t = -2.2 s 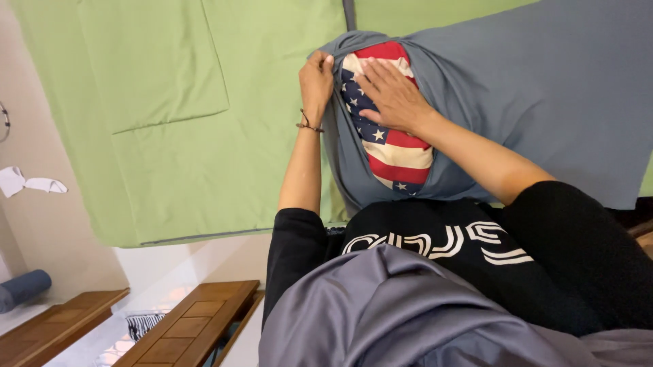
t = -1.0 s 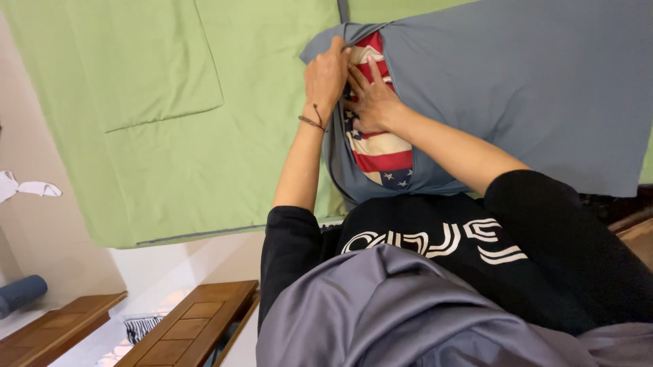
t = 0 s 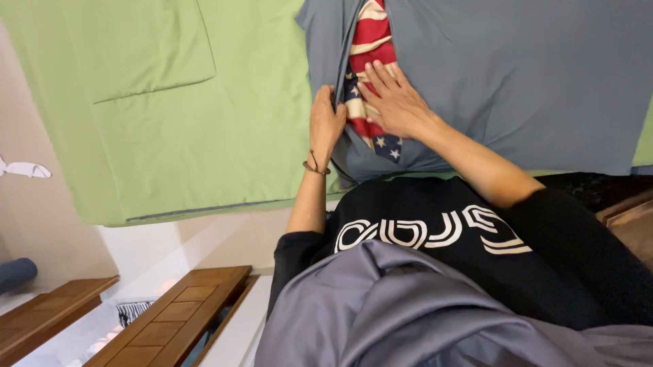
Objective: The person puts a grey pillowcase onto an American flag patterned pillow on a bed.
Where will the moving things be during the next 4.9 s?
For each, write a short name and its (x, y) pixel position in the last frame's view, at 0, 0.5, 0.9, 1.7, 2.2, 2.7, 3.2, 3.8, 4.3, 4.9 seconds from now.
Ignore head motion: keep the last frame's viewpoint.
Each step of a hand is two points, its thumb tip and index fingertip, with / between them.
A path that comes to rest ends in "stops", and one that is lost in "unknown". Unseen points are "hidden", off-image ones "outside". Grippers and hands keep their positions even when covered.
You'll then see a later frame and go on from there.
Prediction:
grey pillowcase: (480, 71) (478, 71) (486, 80) (500, 86) (503, 88) (500, 79) (491, 74) (495, 77) (488, 82) (495, 79)
American flag patterned pillow: (371, 76) (377, 72) (393, 83) (454, 114) (439, 119) (427, 124) (425, 119) (425, 128) (423, 136) (432, 143)
left hand: (340, 105)/(333, 91) (348, 108)/(339, 100) (381, 119)/(370, 121) (448, 165)/(440, 159) (447, 160)/(440, 157) (399, 145)/(400, 114) (333, 74)/(327, 64) (311, 16)/(306, 14) (339, 28)/(338, 26) (379, 33)/(380, 24)
right hand: (369, 119)/(361, 83) (376, 124)/(361, 101) (389, 91)/(366, 68) (438, 82)/(416, 72) (370, 72)/(363, 28) (371, 38)/(381, 11) (360, 21)/(358, 10) (356, 42)/(348, 30) (363, 30)/(360, 26) (397, 22)/(395, 27)

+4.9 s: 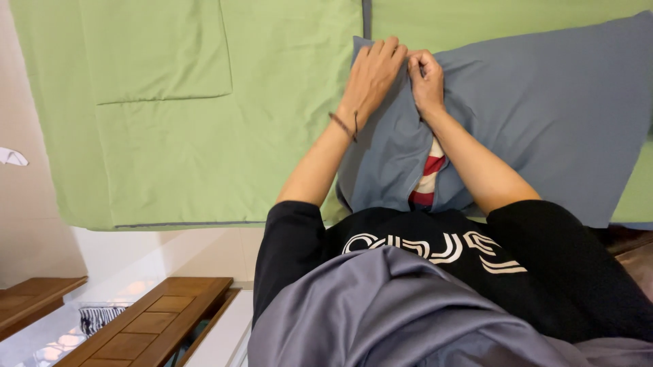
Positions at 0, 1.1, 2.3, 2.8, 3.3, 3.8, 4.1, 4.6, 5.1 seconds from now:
American flag patterned pillow: (431, 171) (428, 159) (424, 168) stops
left hand: (394, 64)/(396, 56) (392, 109)/(401, 100) (362, 66)/(352, 58) (365, 70)/(356, 60) (382, 100)/(374, 89) (390, 104)/(389, 101) (365, 81)/(360, 60) (371, 76)/(366, 72) (372, 83)/(374, 76)
right hand: (410, 56)/(407, 61) (373, 79)/(378, 72) (369, 72)/(382, 69) (382, 86)/(389, 81) (382, 82)/(388, 82) (389, 91)/(394, 89) (385, 90)/(388, 84) (385, 75)/(380, 65) (384, 80)/(384, 75)

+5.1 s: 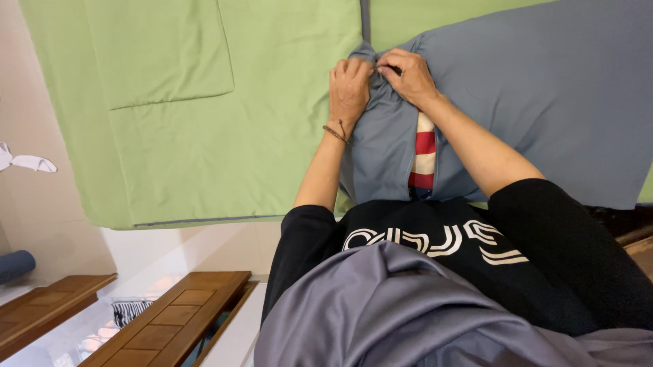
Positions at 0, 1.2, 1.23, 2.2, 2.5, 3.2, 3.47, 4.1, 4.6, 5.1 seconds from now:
grey pillowcase: (500, 105) (493, 107) (493, 106) (491, 101) (491, 102) (490, 93) (480, 86) (461, 81) (471, 112) (480, 116)
American flag patterned pillow: (424, 153) (427, 148) (426, 147) (427, 137) (423, 129) (421, 100) hidden hidden hidden hidden
left hand: (368, 73)/(369, 65) (338, 40)/(325, 34) (337, 39)/(325, 34) (419, 108)/(402, 68) (428, 141)/(406, 124) (403, 106)/(396, 110) (399, 49)/(394, 50) (406, 105)/(404, 100) (406, 161)/(394, 158) (405, 155)/(399, 154)
right hand: (380, 69)/(379, 63) (436, 85)/(437, 85) (434, 85)/(435, 85) (457, 31)/(454, 16) (441, 119)/(445, 85) (442, 103)/(444, 105) (401, 71)/(395, 64) (421, 98)/(421, 78) (428, 155)/(433, 149) (432, 142)/(437, 136)

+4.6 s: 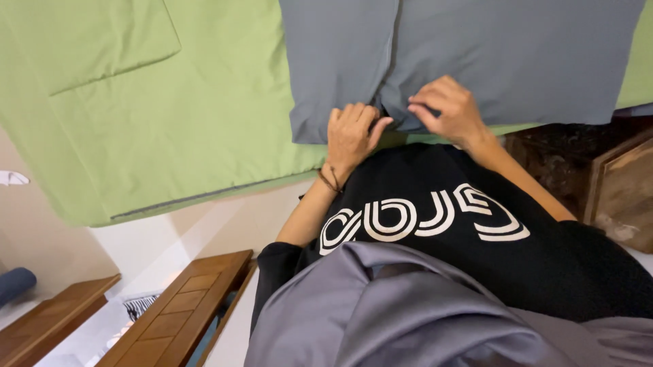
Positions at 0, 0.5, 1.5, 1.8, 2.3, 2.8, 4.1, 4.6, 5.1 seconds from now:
grey pillowcase: (454, 41) (465, 46) outside outside outside outside (405, 14) outside outside
left hand: (387, 115)/(373, 114) (386, 108)/(378, 108) (334, 89)/(335, 93) (358, 77)/(353, 78) (363, 64)/(349, 70) (341, 77)/(332, 85) outside outside outside
right hand: (412, 103)/(415, 95) (414, 87)/(418, 79) (352, 92)/(343, 86) (395, 47)/(386, 39) outside outside outside outside outside

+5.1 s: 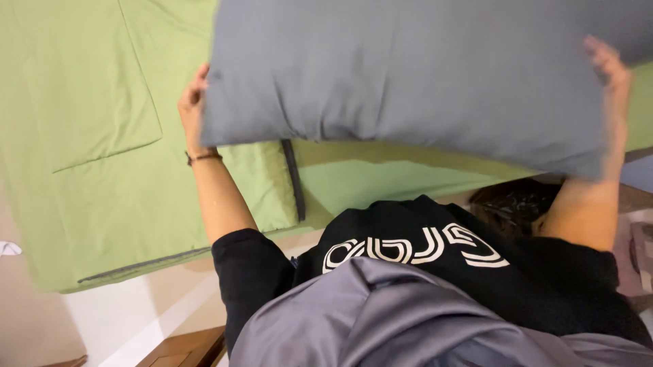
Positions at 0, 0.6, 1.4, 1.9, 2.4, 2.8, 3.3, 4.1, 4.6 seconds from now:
grey pillowcase: (408, 66) (392, 69) (382, 79) outside outside outside outside outside hidden
left hand: (205, 89)/(204, 79) (344, 109)/(326, 78) (310, 126)/(321, 120) outside unknown
right hand: (587, 79)/(592, 65) (412, 100)/(427, 66) (493, 76)/(496, 83) outside outside outside outside outside (629, 187)/outside

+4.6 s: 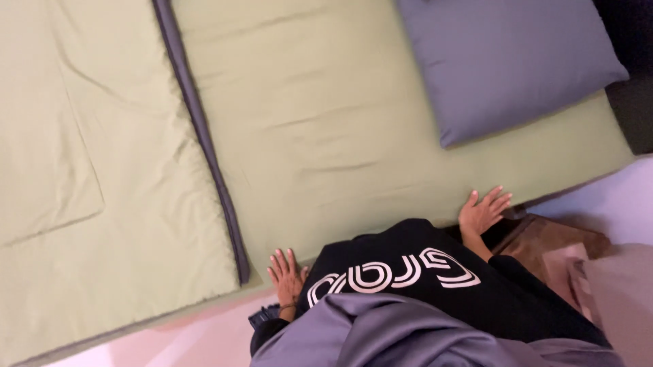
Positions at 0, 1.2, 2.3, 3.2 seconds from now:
left hand: (308, 265)/(288, 248) outside outside outside
right hand: (475, 190)/(504, 185) (385, 225)/(407, 215) outside outside

